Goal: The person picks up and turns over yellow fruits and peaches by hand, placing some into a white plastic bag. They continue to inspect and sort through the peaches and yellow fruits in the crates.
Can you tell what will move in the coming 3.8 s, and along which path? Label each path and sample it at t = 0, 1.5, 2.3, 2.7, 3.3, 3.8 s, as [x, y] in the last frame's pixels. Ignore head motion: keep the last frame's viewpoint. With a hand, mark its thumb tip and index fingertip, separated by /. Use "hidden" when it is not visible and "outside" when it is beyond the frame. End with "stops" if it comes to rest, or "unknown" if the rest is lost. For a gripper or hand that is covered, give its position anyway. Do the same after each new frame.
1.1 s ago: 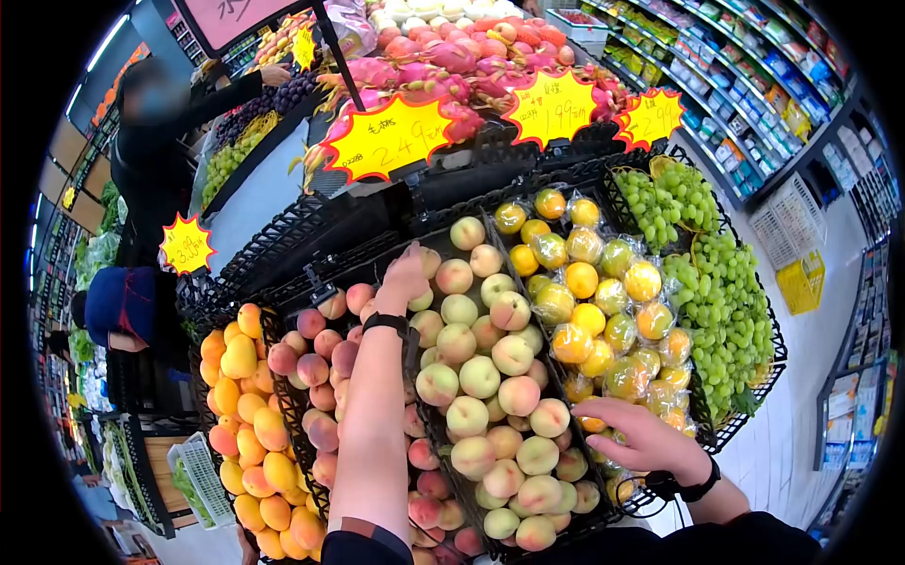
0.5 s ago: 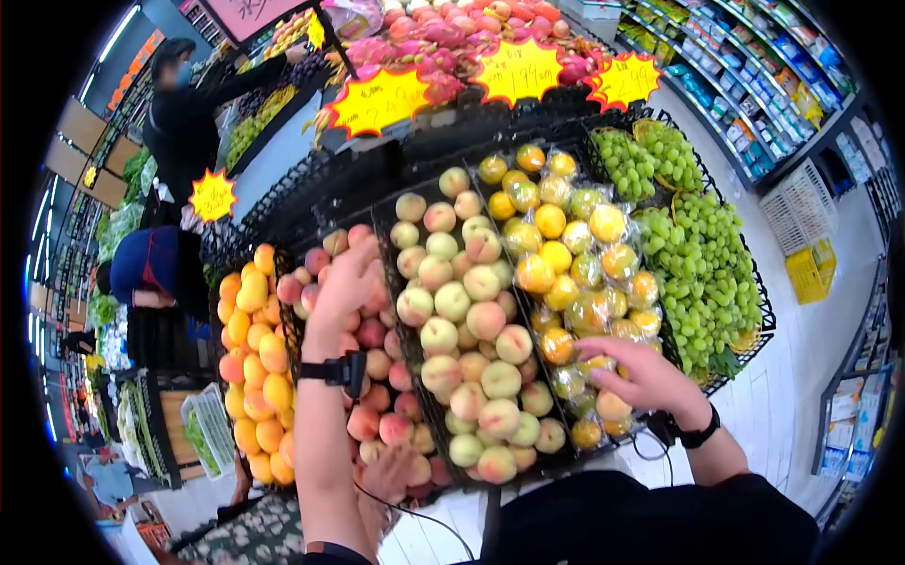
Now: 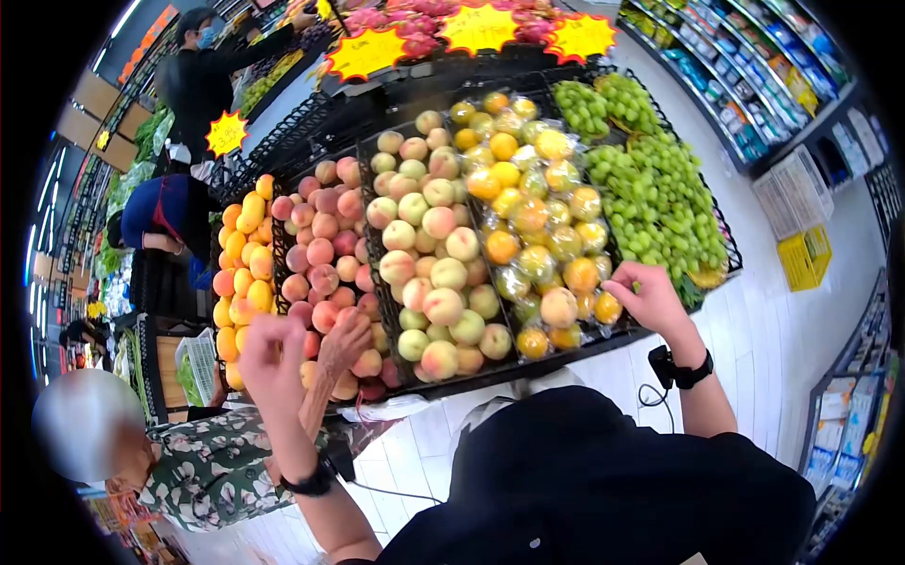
large yellow-pink peach: [559, 307] [559, 307] [537, 340] [483, 349] stops
left hand: [293, 329]/[291, 324] [620, 376]/[603, 362] [561, 364]/[520, 332] [474, 396]/[430, 378] [508, 393]/[504, 391] [674, 357]/[674, 353]
right hand: [607, 285]/[614, 288] [720, 407]/[722, 411] [552, 332]/[534, 342] [493, 372]/[470, 338] [608, 340]/[607, 331] [746, 389]/[744, 394]

